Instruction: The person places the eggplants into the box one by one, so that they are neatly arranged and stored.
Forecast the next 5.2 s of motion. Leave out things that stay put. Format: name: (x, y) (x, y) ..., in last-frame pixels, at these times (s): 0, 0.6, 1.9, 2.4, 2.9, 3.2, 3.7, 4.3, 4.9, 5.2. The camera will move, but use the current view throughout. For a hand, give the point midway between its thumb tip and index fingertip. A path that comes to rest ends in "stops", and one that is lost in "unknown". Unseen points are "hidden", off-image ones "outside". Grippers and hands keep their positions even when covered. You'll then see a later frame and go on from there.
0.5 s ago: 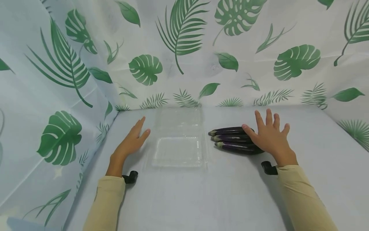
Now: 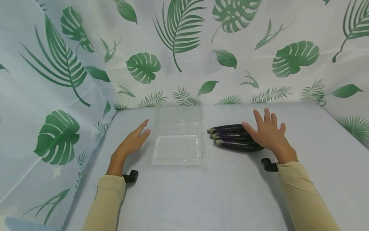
dark purple eggplant: (230, 128) (230, 128) (230, 128) (229, 128) (231, 128) (231, 128) (233, 127) (239, 122) (242, 117) (239, 115)
left hand: (155, 124) (156, 127) (159, 131) stops
right hand: (255, 117) (255, 117) (248, 124) (246, 127) (248, 128) (248, 128) (250, 128) (255, 124) (259, 118) (255, 116)

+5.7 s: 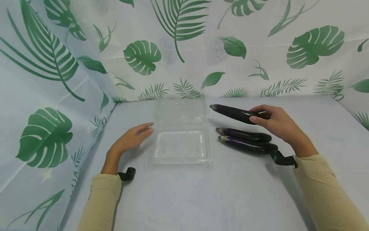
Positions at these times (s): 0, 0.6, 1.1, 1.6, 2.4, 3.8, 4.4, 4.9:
dark purple eggplant: (238, 114) (227, 118) (214, 125) (203, 130) (191, 143) (185, 147) stops
right hand: (255, 115) (244, 119) (232, 125) (221, 131) (206, 140) (206, 146) (208, 136) (216, 128)

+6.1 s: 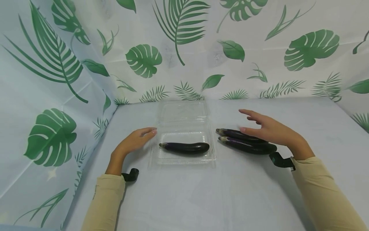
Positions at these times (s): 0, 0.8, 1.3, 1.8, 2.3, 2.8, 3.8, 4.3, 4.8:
dark purple eggplant: (239, 135) (239, 135) (239, 135) (242, 135) (243, 134) (243, 132) (243, 128) (243, 126) (242, 125)
right hand: (245, 120) (252, 126) (253, 132) (254, 135) (256, 135) (256, 133) (256, 128) (256, 126) (256, 125)

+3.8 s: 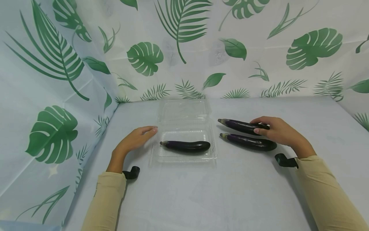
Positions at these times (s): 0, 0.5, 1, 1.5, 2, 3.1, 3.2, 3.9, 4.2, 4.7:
dark purple eggplant: (244, 127) (244, 125) (244, 124) (243, 122) (240, 121) (230, 122) (229, 122) (221, 124) (209, 125) (198, 126)
right hand: (258, 127) (258, 125) (257, 124) (256, 122) (253, 122) (244, 123) (243, 123) (235, 124) (225, 125) (213, 125)

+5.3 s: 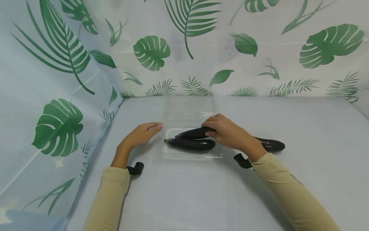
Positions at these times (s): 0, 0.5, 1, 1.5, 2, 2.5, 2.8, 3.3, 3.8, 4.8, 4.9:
dark purple eggplant: (195, 133) (190, 140) stops
dark purple eggplant: (265, 144) (265, 144) (265, 144) (265, 144) (265, 144) (265, 144) (265, 144) (265, 144) (265, 144) (252, 143) (253, 142)
right hand: (210, 131) (204, 140) (203, 142) (204, 134) (204, 133) (210, 129) (214, 128) (221, 127) (236, 125) (257, 136) (260, 137)

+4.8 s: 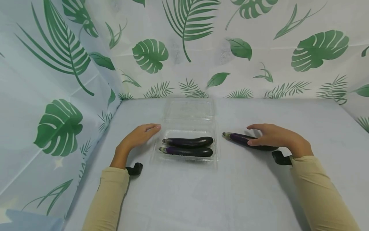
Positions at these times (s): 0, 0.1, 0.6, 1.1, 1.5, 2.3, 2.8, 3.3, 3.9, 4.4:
dark purple eggplant: (248, 141) (249, 141) (253, 136) (253, 134) (252, 132) (251, 129) (250, 124) (248, 121) (248, 132) (248, 132)
right hand: (253, 136) (256, 137) (263, 137) (265, 135) (267, 135) (265, 132) (263, 127) (261, 125) (259, 124) (246, 138)

